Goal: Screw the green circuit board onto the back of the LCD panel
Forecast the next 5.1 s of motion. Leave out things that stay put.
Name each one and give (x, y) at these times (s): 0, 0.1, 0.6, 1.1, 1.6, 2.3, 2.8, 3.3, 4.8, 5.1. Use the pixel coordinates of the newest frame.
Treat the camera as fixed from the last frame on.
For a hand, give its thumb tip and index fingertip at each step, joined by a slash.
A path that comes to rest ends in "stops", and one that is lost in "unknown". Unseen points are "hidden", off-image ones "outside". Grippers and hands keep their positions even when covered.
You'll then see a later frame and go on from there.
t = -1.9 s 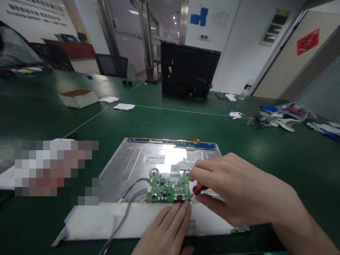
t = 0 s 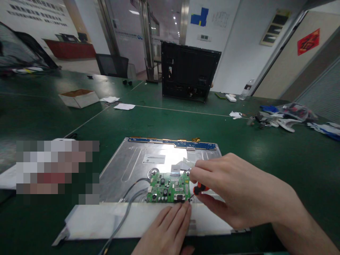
right hand: (203, 195)/(203, 193) (205, 195)/(203, 195) (201, 196)/(203, 194) (194, 192)/(201, 191) (198, 189)/(202, 189) (196, 188)/(200, 187) (205, 191)/(201, 192) (205, 195)/(203, 194) (199, 188)/(200, 189) (201, 194)/(202, 192)

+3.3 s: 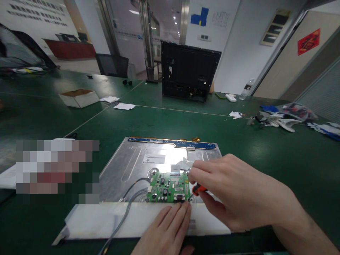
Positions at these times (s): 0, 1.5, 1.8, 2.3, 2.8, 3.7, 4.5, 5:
left hand: (194, 244)/(192, 211) (193, 243)/(192, 212) (192, 243)/(192, 211) (193, 244)/(194, 211) (193, 242)/(192, 210) (189, 239)/(192, 213) (193, 242)/(193, 211) (193, 242)/(192, 211)
right hand: (205, 196)/(202, 195) (198, 189)/(200, 189) (200, 195)/(201, 193) (198, 189)/(200, 190) (205, 198)/(202, 197) (193, 187)/(203, 185) (193, 195)/(202, 189) (203, 194)/(201, 196)

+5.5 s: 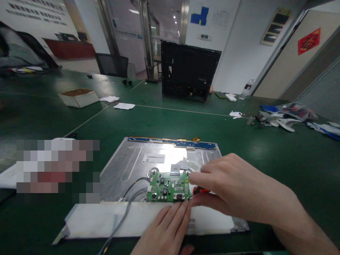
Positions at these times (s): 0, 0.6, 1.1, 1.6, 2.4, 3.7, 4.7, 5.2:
right hand: (194, 197)/(203, 194) (204, 197)/(200, 201) (196, 190)/(199, 191) (195, 196)/(199, 188) (197, 201)/(198, 193) (201, 193)/(201, 197) (198, 203)/(198, 197) (196, 193)/(201, 194)

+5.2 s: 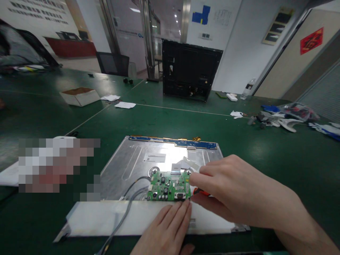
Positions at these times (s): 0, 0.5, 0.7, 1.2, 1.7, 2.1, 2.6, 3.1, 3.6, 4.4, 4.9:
right hand: (197, 194)/(202, 195) (196, 201)/(201, 192) (196, 195)/(202, 192) (196, 200)/(201, 191) (199, 191)/(201, 194) (194, 204)/(200, 196) (199, 192)/(201, 195) (195, 194)/(202, 193) (206, 204)/(203, 204) (197, 202)/(199, 194) (198, 207)/(200, 199)

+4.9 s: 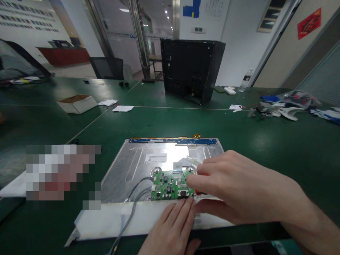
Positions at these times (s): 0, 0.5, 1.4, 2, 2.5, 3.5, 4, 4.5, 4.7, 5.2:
right hand: (197, 204)/(200, 196) (204, 200)/(200, 198) (193, 201)/(200, 189) (195, 205)/(203, 191) (201, 199)/(202, 193) (200, 188)/(202, 189) (198, 193)/(200, 189) (197, 194)/(198, 189) (199, 189)/(198, 188) (199, 191)/(198, 190)

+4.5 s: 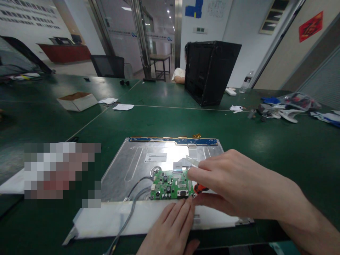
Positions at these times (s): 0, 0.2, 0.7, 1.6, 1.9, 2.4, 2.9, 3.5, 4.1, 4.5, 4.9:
orange and black screwdriver: (200, 188) (202, 187) (201, 189) (206, 190) (205, 192) (204, 190) (204, 189) (208, 188) (238, 175) (221, 180) (221, 195)
left hand: (197, 235)/(196, 207) (198, 237)/(196, 209) (197, 237)/(197, 209) (188, 196)/(195, 192) (189, 197)/(199, 194) (189, 196)/(198, 194) (189, 196)/(197, 195) (190, 197)/(197, 196) (138, 192)/(134, 177) (115, 194)/(107, 182) (117, 183)/(104, 181)
right hand: (197, 194)/(198, 189) (199, 189)/(199, 188) (200, 191)/(199, 190) (202, 195)/(203, 191) (203, 200)/(201, 192) (202, 192)/(203, 189) (200, 192)/(204, 188) (205, 192)/(209, 189) (224, 170)/(230, 173) (215, 175)/(215, 175) (216, 190)/(216, 181)

